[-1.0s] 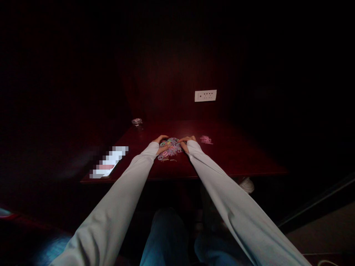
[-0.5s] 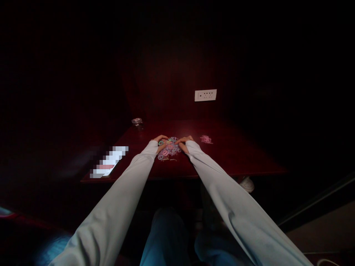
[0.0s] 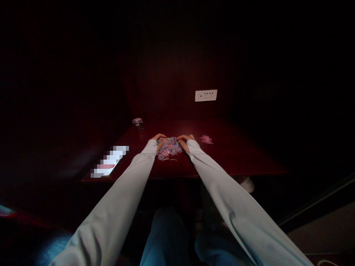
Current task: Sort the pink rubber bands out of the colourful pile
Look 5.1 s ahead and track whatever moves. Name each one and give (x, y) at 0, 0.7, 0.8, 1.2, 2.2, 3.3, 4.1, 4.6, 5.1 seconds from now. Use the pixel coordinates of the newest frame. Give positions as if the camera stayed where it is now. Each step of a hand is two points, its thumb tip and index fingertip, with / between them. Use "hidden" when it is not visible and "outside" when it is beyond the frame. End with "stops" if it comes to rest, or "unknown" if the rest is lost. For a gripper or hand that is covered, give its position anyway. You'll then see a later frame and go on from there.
left hand: (164, 142)/(166, 138) (165, 138)/(164, 134) (165, 137)/(164, 134) (164, 134)/(164, 135) unknown
right hand: (180, 141)/(176, 139) (179, 142)/(174, 141) (179, 142)/(174, 141) (178, 143)/(174, 141) (174, 142)/(173, 137) (181, 140)/(178, 137) (180, 139)/(178, 138) (181, 134)/(177, 134) (182, 134)/(178, 136)

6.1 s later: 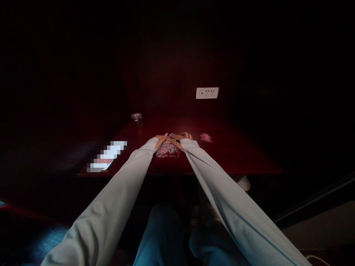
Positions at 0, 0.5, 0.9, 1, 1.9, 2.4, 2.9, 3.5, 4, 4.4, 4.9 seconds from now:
pink rubber band: hidden hidden (170, 133) (170, 133) (173, 136) (173, 138) (179, 138) (185, 131) (206, 135) hidden hidden
left hand: (168, 133)/(171, 142) (164, 128)/(168, 133) (165, 132)/(167, 135) (166, 133)/(167, 136) (166, 134)/(166, 137) (168, 137)/(168, 139) (164, 134)/(165, 136) (165, 135)/(165, 138) (165, 137)/(166, 140) (164, 134)/(164, 136) (152, 124)/(155, 130)

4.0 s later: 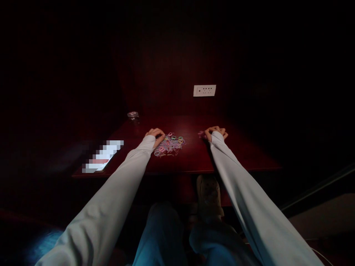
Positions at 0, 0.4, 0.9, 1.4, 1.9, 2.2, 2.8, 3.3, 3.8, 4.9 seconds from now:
left hand: (163, 136)/(164, 138) (162, 133)/(162, 134) (150, 122)/(152, 128) (151, 124)/(153, 130) (156, 126)/(158, 132) (162, 130)/(162, 135) (162, 129)/(163, 135) (171, 139)/(168, 137) (171, 140)/(169, 139) (171, 138)/(173, 140)
right hand: (205, 131)/(205, 134) (219, 126)/(214, 130) (180, 140)/(183, 145) (180, 139)/(181, 144) (181, 136)/(181, 140) (176, 144)/(178, 142) (170, 135)/(171, 136) (167, 130)/(167, 131) (166, 133)/(167, 133) (171, 128)/(168, 132)

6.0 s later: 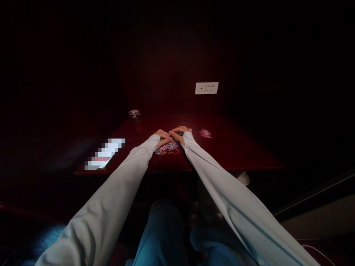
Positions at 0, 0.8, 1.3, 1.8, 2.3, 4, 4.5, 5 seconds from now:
pink rubber band: (170, 133) (205, 131) hidden hidden hidden hidden hidden hidden
left hand: (172, 138)/(174, 142) (170, 135)/(174, 136) (165, 129)/(162, 130) (150, 117)/(157, 130) (147, 117)/(155, 128) (163, 126)/(164, 134) (169, 133)/(170, 135) (171, 136)/(169, 135)
right hand: (170, 129)/(170, 132) (206, 127)/(206, 129) (199, 124)/(196, 127) (167, 151)/(166, 140) (173, 137)/(173, 136) (168, 142)/(169, 141) (168, 137)/(169, 137) (169, 135)/(170, 136)

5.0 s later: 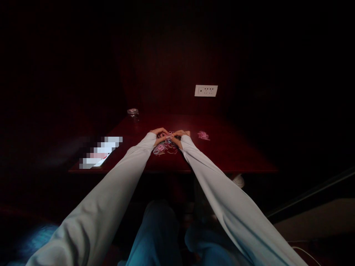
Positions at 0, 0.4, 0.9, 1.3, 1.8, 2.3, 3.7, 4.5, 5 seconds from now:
left hand: (169, 136)/(167, 135) (167, 133)/(166, 134) (167, 132)/(166, 133) (167, 131)/(166, 133) (169, 132)/(166, 133) (168, 131)/(166, 133) (167, 130)/(167, 134) (158, 123)/(160, 129) unknown

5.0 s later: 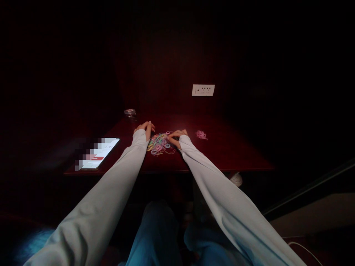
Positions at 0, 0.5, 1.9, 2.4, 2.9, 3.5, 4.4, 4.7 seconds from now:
bunch of colourful rubber bands: (161, 144) (161, 144) (162, 142) (165, 133) (171, 133) (170, 135) stops
pink rubber band: (166, 137) (195, 127) hidden hidden hidden hidden hidden hidden
right hand: (164, 136)/(165, 138) (195, 125)/(196, 128) (150, 153)/(152, 138) (162, 134)/(162, 132) (171, 132)/(172, 131) (168, 134)/(169, 133) stops

